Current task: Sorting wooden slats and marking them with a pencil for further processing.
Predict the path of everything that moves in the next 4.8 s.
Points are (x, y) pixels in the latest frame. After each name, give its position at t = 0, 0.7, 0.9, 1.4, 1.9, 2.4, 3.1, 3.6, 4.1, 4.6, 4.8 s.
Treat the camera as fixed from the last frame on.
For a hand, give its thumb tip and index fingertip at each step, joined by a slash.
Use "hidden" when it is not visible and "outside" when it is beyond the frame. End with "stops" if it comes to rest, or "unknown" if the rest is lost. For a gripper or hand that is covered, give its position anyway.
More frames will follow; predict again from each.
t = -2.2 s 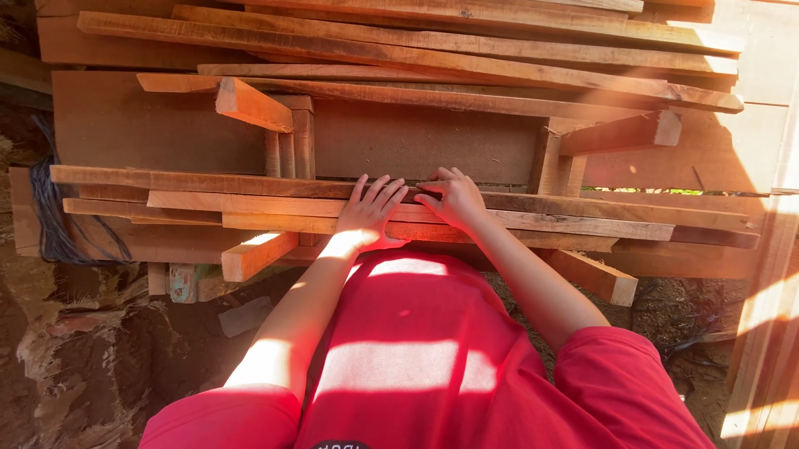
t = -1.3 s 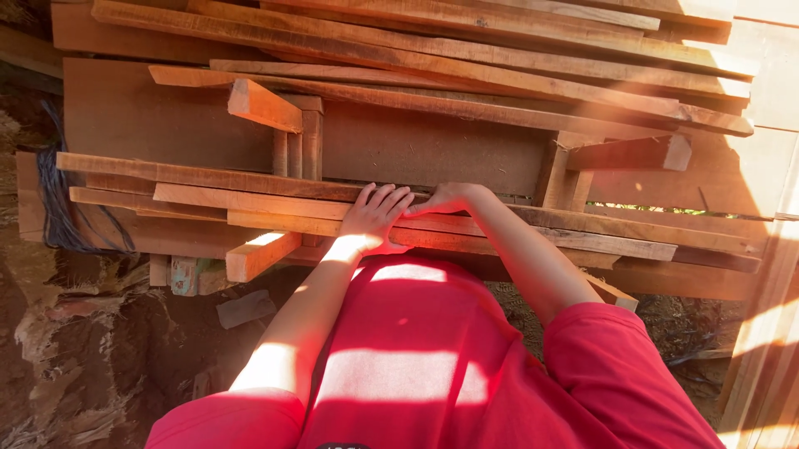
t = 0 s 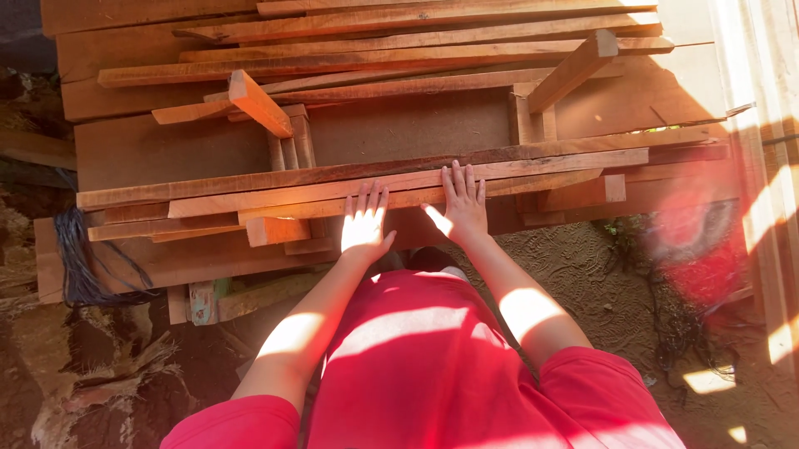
left hand: (394, 234)/(385, 190) (413, 228)/(390, 187) (447, 217)/(427, 170) (462, 210)/(452, 150) (459, 206)/(452, 145) (476, 201)/(472, 138) (470, 207)/(465, 143) (468, 204)/(461, 141) (468, 205)/(464, 141) stops
right hand: (422, 208)/(444, 169) (442, 192)/(452, 169) (491, 156)/(490, 126) (545, 174)/(546, 140) (541, 170)/(548, 136) (607, 142)/(605, 132) (612, 148)/(611, 134) (628, 149)/(639, 133) (677, 117)/(665, 120) (646, 138)/(634, 143) (664, 132)/(646, 142)

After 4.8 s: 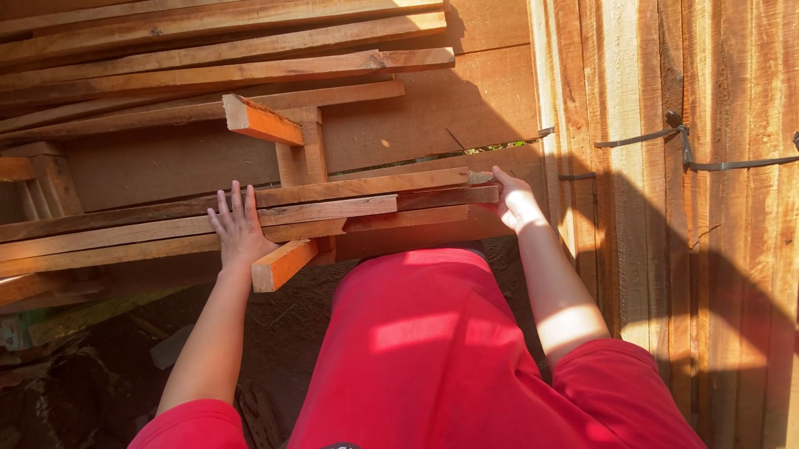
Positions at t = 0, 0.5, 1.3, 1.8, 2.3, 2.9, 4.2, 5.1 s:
left hand: (276, 245)/(250, 185) (274, 243)/(249, 182) (275, 247)/(247, 188) (273, 246)/(252, 190) (274, 244)/(252, 187) (276, 246)/(258, 186) (394, 220)/(379, 172) (389, 221)/(375, 177)
right hand: (496, 163)/(483, 170) (471, 171)/(470, 181) (446, 173)/(448, 170) (464, 175)/(463, 172) (466, 156)/(464, 171) (460, 166)/(461, 179) (493, 162)/(479, 176) (489, 162)/(492, 169)

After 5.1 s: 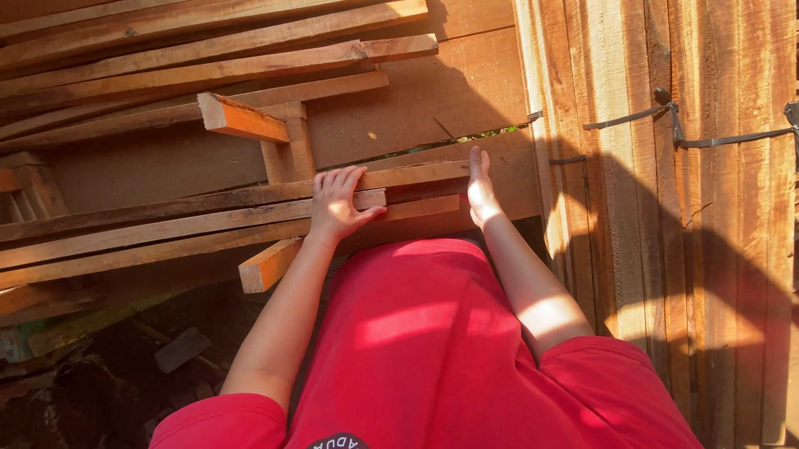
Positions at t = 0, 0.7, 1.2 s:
pale pinkish wooden slat: (146, 231) (149, 229) (219, 220)
left hand: (382, 211)/(366, 168) (376, 208)/(368, 191) (440, 202)/(434, 180)
right hand: (479, 145)/(485, 154) (455, 157)/(453, 158) (473, 144)/(457, 150)

